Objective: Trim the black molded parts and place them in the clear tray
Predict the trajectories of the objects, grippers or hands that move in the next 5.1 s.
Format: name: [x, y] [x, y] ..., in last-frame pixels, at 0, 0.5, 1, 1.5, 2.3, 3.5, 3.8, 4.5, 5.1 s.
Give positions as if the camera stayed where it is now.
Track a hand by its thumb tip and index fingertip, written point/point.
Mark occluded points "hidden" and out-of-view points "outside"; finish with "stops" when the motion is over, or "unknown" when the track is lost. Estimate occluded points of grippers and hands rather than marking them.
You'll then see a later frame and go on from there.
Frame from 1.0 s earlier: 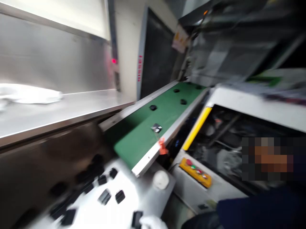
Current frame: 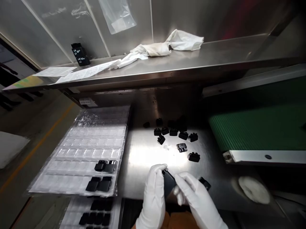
black molded plastic part: [168, 183] [163, 191] [147, 195] [115, 200] [106, 218] [73, 192] [76, 192] [82, 187] [83, 189]
thin metal trimming blade: [171, 176] hidden hidden hidden hidden [122, 196] stops
left hand: [157, 172]/[165, 169] [144, 188]/[160, 176] [148, 204]/[155, 187] [112, 205]/[123, 194] [110, 220]/[107, 207] [75, 190]/[79, 187] [79, 189]/[82, 184] [82, 191]/[85, 188] [74, 193]/[83, 189]
right hand: [174, 175]/[176, 187] [170, 181]/[174, 204] [156, 210]/[147, 207] [124, 212]/[111, 214] [112, 194]/[119, 198] [116, 198]/[124, 199] [116, 199]/[123, 200] stops

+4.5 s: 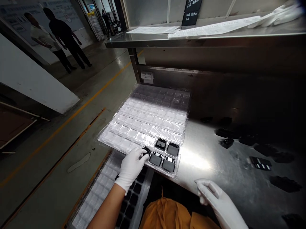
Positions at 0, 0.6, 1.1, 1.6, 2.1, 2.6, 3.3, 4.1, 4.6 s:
black molded plastic part: [146, 152] [148, 154] [179, 184] [193, 192] [193, 195] [189, 201] [153, 156] [164, 143] [164, 142]
left hand: [147, 155]/[147, 153] [142, 154]/[147, 154] [171, 173]/[172, 183] [188, 207]/[192, 207] [196, 210]/[196, 205] [192, 219]/[191, 193] [147, 158]/[153, 157] [162, 144]/[163, 145] [164, 142]/[161, 142]
right hand: [197, 183]/[195, 187] [196, 181]/[195, 186] [175, 195]/[172, 165] [181, 217]/[180, 172] [181, 224]/[180, 175] outside/[177, 179] [175, 190]/[170, 170] [194, 199]/[186, 201] [195, 198]/[186, 196]

